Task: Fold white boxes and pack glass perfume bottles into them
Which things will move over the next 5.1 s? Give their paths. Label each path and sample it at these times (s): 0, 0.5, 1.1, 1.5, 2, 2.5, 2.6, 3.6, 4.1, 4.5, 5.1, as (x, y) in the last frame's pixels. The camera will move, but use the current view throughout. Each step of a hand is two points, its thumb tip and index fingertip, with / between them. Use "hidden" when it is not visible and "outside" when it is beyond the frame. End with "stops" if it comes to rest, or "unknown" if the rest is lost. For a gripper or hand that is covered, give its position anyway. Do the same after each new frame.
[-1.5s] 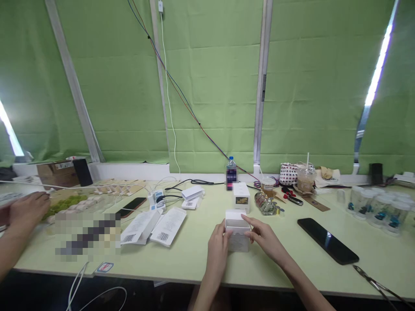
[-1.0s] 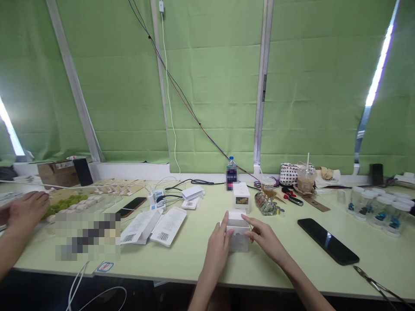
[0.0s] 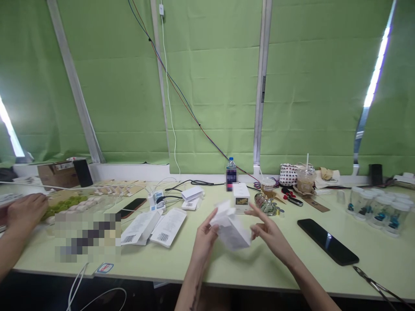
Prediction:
white folding perfume box: (231, 228) (195, 241) (230, 233) (225, 229) stops
round greenish glass perfume bottle: (269, 207) (269, 207) (269, 207) (268, 206) (262, 232) (263, 239) (264, 240) (261, 244) (262, 245) (264, 247) (264, 249)
small silver spray nozzle: hidden hidden hidden hidden hidden hidden hidden (284, 242) (285, 244) (284, 243) (265, 231)
left hand: (219, 223)/(219, 211) (191, 222)/(205, 225) (223, 228)/(219, 211) (220, 227)/(216, 211) (225, 229)/(204, 209) (266, 252)/(264, 226) (264, 251)/(264, 225) (255, 250)/(262, 235) (256, 248)/(263, 233) (258, 250)/(263, 231) (260, 249)/(267, 233)
right hand: (251, 223)/(249, 203) (259, 216)/(256, 203) (282, 205)/(282, 202) (270, 204)/(273, 204) (271, 232)/(270, 229) (279, 207)/(281, 205) (277, 208)/(279, 205) (286, 243)/(282, 245) (294, 239)/(287, 234) (284, 245)/(280, 245) (267, 228)/(264, 227)

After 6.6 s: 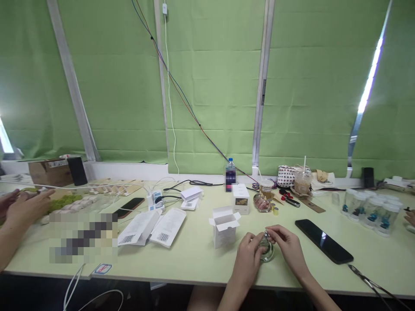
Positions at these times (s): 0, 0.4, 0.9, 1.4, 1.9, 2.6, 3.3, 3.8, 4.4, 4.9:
shiny metal bottle cap: hidden hidden hidden (294, 239) (294, 239) (294, 239) (289, 238) (267, 228) (264, 234) (264, 236)
left hand: (262, 246)/(268, 233) (261, 248)/(268, 235) (259, 249)/(267, 236) (258, 250)/(266, 237) (258, 252)/(266, 242) (259, 252)/(266, 242) (258, 253)/(265, 240) stops
right hand: (268, 230)/(267, 232) (268, 232)/(267, 235) (269, 235)/(266, 236) (267, 236)/(263, 238) (265, 237)/(261, 239) (265, 236)/(263, 237) (288, 239)/(286, 236) (269, 227)/(264, 218) (265, 234)/(260, 226) (265, 236)/(260, 231)

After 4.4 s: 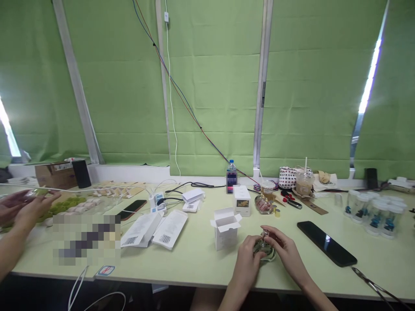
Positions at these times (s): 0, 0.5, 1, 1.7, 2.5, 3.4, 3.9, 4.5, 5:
white folding perfume box: (226, 232) (226, 232) (226, 232) (226, 232) (226, 232) (259, 249) (261, 249) (259, 246) (264, 251)
round greenish glass perfume bottle: (265, 250) (266, 250) (266, 249) (264, 250) (267, 249) (260, 247) (259, 248) (256, 246) (261, 248)
shiny metal bottle cap: (265, 235) (265, 237) (264, 237) (263, 238) (270, 236) hidden hidden hidden (261, 249)
left hand: (260, 255)/(266, 240) (260, 254)/(266, 239) (259, 255)/(265, 241) (259, 254)/(265, 242) (221, 232)/(210, 220) (246, 259)/(256, 239) (247, 258)/(258, 242) (246, 256)/(256, 240) (248, 260)/(256, 243)
right hand: (266, 236)/(261, 228) (266, 238)/(262, 232) (271, 239)/(265, 224) (268, 243)/(260, 229) (278, 255)/(258, 243) (277, 254)/(264, 242) (272, 254)/(257, 243) (265, 252)/(254, 241) (278, 246)/(273, 239)

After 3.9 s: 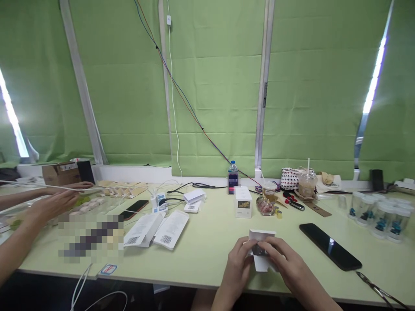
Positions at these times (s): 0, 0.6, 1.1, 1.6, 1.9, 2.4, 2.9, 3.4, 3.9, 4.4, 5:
white folding perfume box: (261, 251) (259, 248) (264, 253) (268, 256) (266, 251) (250, 224) (247, 224) (241, 226) (249, 235) (249, 237) (230, 229)
round greenish glass perfume bottle: (259, 250) (257, 248) (262, 250) (263, 252) (260, 246) (253, 235) (248, 228) (243, 220) (251, 231) (253, 230) (257, 248)
left hand: (248, 259)/(258, 243) (247, 258)/(257, 242) (249, 262)/(257, 244) (247, 262)/(255, 247) (248, 256)/(256, 243) (267, 243)/(273, 245) (258, 236)/(266, 232) (237, 233)/(238, 221) (243, 243)/(242, 227) (242, 242)/(238, 225) (228, 233)/(217, 214)
right hand: (273, 257)/(257, 245) (266, 254)/(255, 243) (279, 248)/(273, 241) (283, 243)/(279, 241) (289, 235)/(284, 229) unknown

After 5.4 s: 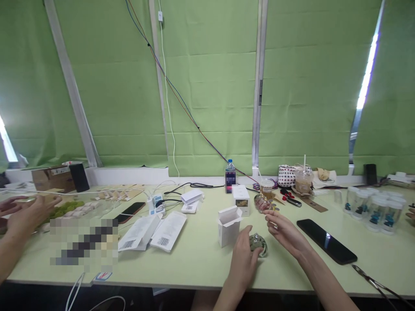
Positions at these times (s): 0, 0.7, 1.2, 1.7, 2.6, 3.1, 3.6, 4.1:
shiny metal bottle cap: (273, 225) (261, 226) (260, 231) (258, 235) hidden hidden hidden (255, 234)
left hand: (258, 248)/(254, 228) (256, 248)/(262, 237) (257, 249)/(259, 239) stops
right hand: (267, 215)/(266, 213) (259, 224)/(254, 221) (261, 223)/(256, 222) (259, 229)/(254, 234) (262, 233)/(261, 241) (262, 234)/(259, 240) (262, 233)/(257, 238) (262, 236)/(251, 227)

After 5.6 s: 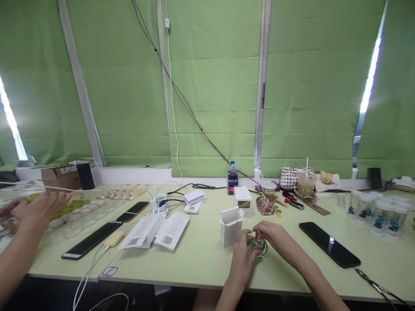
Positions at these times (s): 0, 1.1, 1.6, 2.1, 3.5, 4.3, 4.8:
white folding perfume box: (231, 229) (231, 227) (254, 236) (257, 239) (258, 240) (256, 235) (259, 239)
round greenish glass perfume bottle: (258, 248) (262, 247) (272, 213) (257, 233) (259, 240) hidden hidden
shiny metal bottle cap: (254, 235) (262, 236) (288, 213) hidden hidden hidden hidden
left hand: (256, 253)/(254, 234) (237, 240)/(234, 230) (245, 244)/(245, 220) (247, 249)/(249, 223) (250, 249)/(259, 233) (252, 244)/(246, 224) (252, 245)/(243, 229)
right hand: (263, 236)/(253, 236) (270, 244)/(259, 241) (283, 216)/(277, 209) (272, 237)/(260, 236) (266, 241)/(258, 241) (256, 241)/(253, 234) (278, 218)/(274, 220)

